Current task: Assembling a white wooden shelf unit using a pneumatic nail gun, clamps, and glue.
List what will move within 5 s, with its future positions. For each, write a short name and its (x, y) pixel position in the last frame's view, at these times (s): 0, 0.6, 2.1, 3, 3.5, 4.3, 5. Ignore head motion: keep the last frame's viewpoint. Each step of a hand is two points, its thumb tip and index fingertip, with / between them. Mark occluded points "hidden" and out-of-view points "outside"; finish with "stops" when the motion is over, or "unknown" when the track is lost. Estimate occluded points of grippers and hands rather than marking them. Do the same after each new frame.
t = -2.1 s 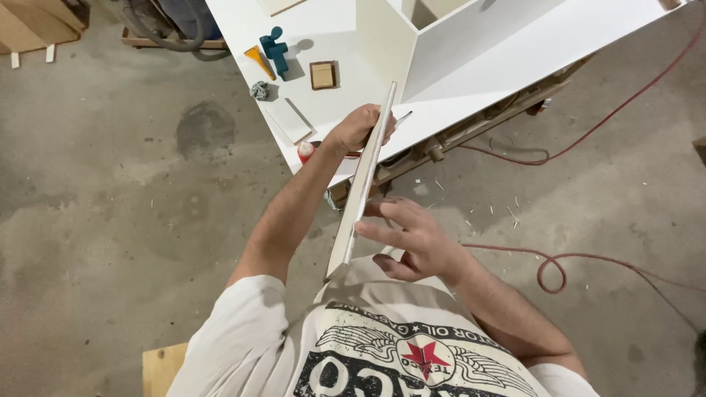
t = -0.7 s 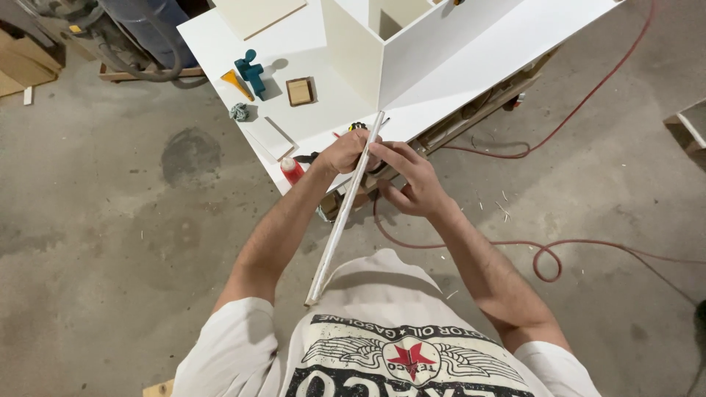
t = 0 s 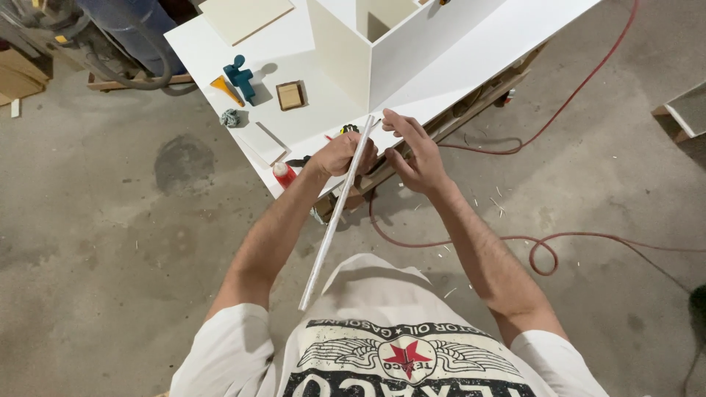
white shelf divider panel with brown MDF back: (336, 213) (367, 139) (387, 151) (380, 158) (361, 163) (218, 248) (200, 269)
left hand: (357, 142)/(363, 165) (319, 158)/(311, 166) (348, 187)/(333, 187) (339, 193)/(322, 193) (313, 186)/(303, 193) (160, 284)/(166, 287) (165, 311)/(169, 324)
right hand: (388, 147)/(389, 110) (463, 202)/(444, 167) (391, 183)/(403, 139) (424, 150)/(442, 112) (457, 141)/(469, 113) (454, 179)/(442, 168) (269, 131)/(264, 130)

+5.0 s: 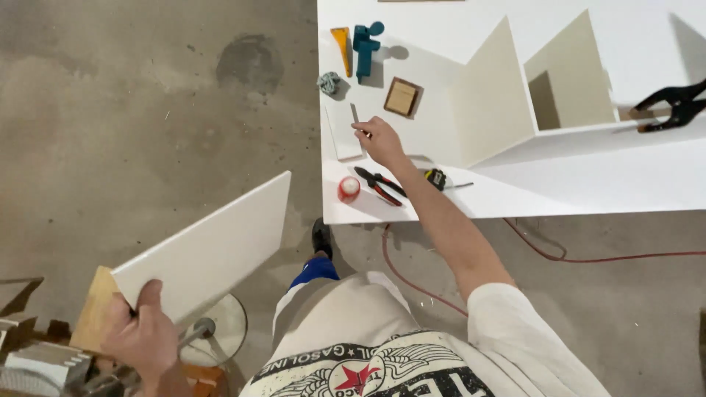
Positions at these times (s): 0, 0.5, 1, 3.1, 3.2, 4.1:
white shelf divider panel with brown MDF back: (210, 251) (191, 176) (197, 137) hidden hidden (678, 48)
left hand: (152, 282)/(148, 298) (138, 199)/(123, 226) (142, 151)/(118, 182) unknown
right hand: (357, 131)/(353, 125) (330, 86)/(329, 82) (331, 88)/(347, 79) (641, 278)/(628, 291) (646, 264)/(630, 271) (617, 235)/(607, 240)

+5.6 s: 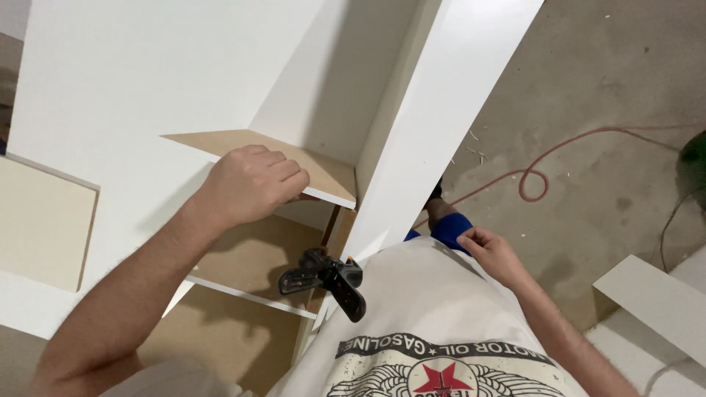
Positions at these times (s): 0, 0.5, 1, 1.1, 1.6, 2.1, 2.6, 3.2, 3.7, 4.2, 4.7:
white shelf divider panel with brown MDF back: (276, 165) (277, 167) (280, 166) (280, 166) (281, 166) (279, 167) (279, 169) (289, 180) stops
left hand: (304, 185)/(286, 184) (307, 185)/(290, 185) (307, 188)/(290, 186) (308, 188)/(291, 187) (309, 187)/(290, 186) (308, 191)/(293, 187) (303, 213)/(308, 184) (296, 205)/(292, 166) (360, 187)/(330, 212) (504, 245)/(494, 278) (441, 285)/(442, 301)
right hand: (462, 238)/(461, 244) (460, 242)/(458, 246) (460, 242)/(458, 246) (459, 243)/(458, 246) (457, 242)/(455, 245) (385, 232)/(376, 221) (412, 226)/(416, 223) (496, 179)/(509, 198) (500, 125)/(497, 129) (481, 79)/(485, 85) outside

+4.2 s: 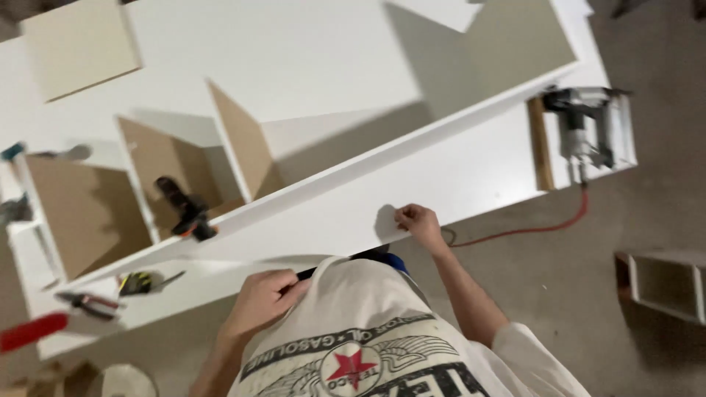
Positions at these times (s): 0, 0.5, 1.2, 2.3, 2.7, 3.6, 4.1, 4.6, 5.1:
white shelf divider panel with brown MDF back: (245, 143) (245, 143) (245, 143) (235, 133) (234, 129) (232, 128) (233, 130) stops
silver and black pneumatic nail gun: (580, 124) (583, 109) (457, 206) (338, 224) (335, 220) (310, 209) (310, 209) (310, 209) (339, 224)
left hand: (306, 282)/(283, 297) (264, 311)/(253, 323) (186, 334)/(184, 342) (233, 169)/(242, 170) (245, 164)/(241, 171) stops
right hand: (399, 210)/(401, 217) (563, 130)/(575, 124) (452, 238)/(461, 221) (325, 250)/(339, 236) (318, 245)/(335, 228) (246, 211)/(242, 194) (253, 196)/(265, 203) (261, 199)/(265, 205) (317, 231)/(343, 224)

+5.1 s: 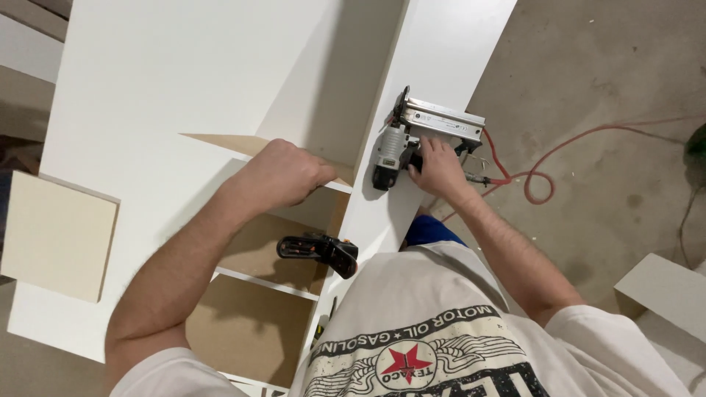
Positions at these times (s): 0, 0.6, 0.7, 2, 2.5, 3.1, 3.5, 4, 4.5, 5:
white shelf divider panel with brown MDF back: (274, 156) (282, 155) (282, 154) (303, 143) (300, 145) (293, 149) stops
silver and black pneumatic nail gun: (419, 142) (453, 172) (472, 183) (441, 222) (441, 221) (435, 225) stops
left hand: (312, 173)/(311, 184) (313, 173)/(311, 183) (313, 172)/(312, 183) (316, 174)/(340, 170) stops
right hand: (409, 168)/(423, 138) (461, 202)/(469, 165) (472, 213)/(479, 193) (445, 240)/(413, 242) (445, 242)/(412, 246) (441, 245)/(407, 246) stops

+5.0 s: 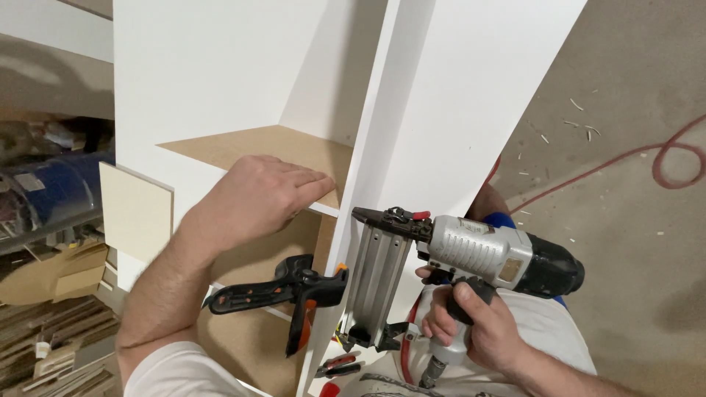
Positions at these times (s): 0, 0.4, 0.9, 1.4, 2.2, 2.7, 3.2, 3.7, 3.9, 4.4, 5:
white shelf divider panel with brown MDF back: (269, 161) (270, 162) (270, 162) (269, 161) (269, 160) (269, 161) (266, 163) (244, 189) stops
silver and black pneumatic nail gun: (457, 258) (456, 258) (456, 258) (456, 258) (456, 258) (456, 257) (585, 214) outside outside (606, 171) outside
left hand: (288, 192)/(329, 185) (287, 192)/(330, 185) (287, 192)/(328, 185) (290, 192)/(327, 185) (288, 191)/(327, 185) (289, 192)/(322, 189) (293, 203)/(328, 181) (326, 223)/(316, 224) (346, 222)/(317, 217) outside/(146, 384) (488, 265)/(487, 265)
right hand: (460, 285)/(420, 277) (460, 285)/(418, 275) (459, 285)/(418, 274) (460, 285)/(418, 276) (459, 284)/(418, 274) (461, 280)/(426, 288) (575, 233)/(545, 246) (690, 274)/(700, 291) (702, 287)/(699, 318) (628, 219)/(632, 206) outside

